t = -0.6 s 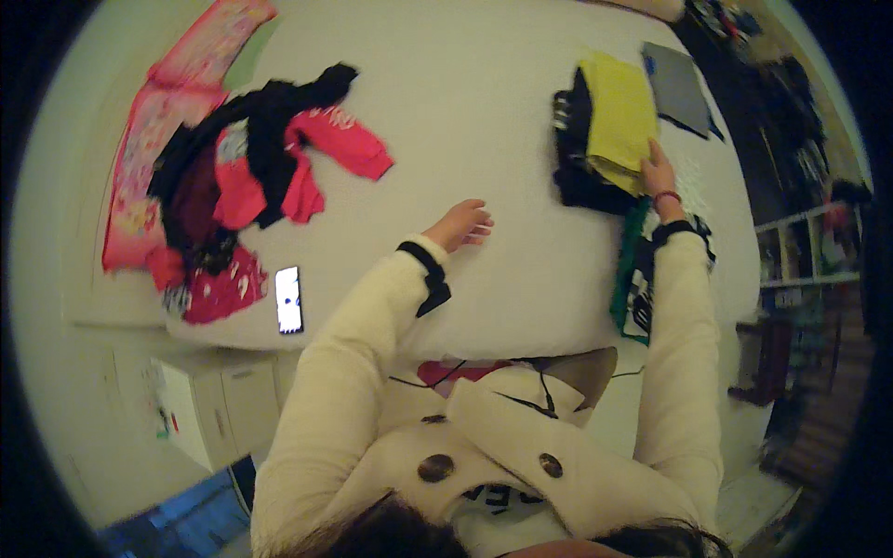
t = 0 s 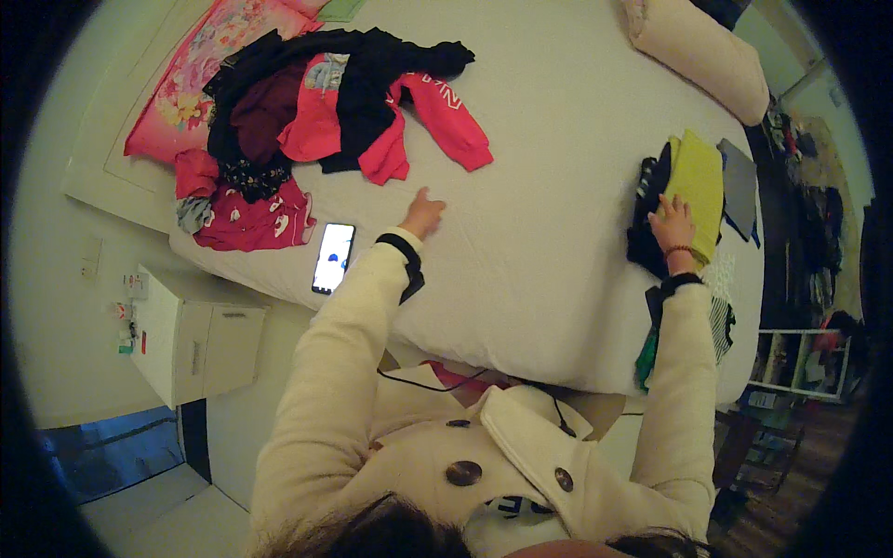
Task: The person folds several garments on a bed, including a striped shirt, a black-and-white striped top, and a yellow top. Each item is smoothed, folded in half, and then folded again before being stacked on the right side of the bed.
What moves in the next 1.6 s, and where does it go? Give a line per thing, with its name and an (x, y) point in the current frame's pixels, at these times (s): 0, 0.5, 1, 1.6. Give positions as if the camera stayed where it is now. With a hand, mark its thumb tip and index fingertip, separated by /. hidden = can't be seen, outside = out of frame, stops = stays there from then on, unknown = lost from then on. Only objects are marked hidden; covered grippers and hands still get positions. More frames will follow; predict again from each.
black trousers: (366, 98) (363, 98) (385, 105) (460, 206)
left hand: (443, 205)/(430, 188) (393, 146)/(384, 130) (437, 146)/(450, 143) (566, 301)/(570, 312)
right hand: (648, 217)/(658, 195) (534, 284)/(547, 231) (532, 283)/(546, 228) (554, 294)/(563, 260)

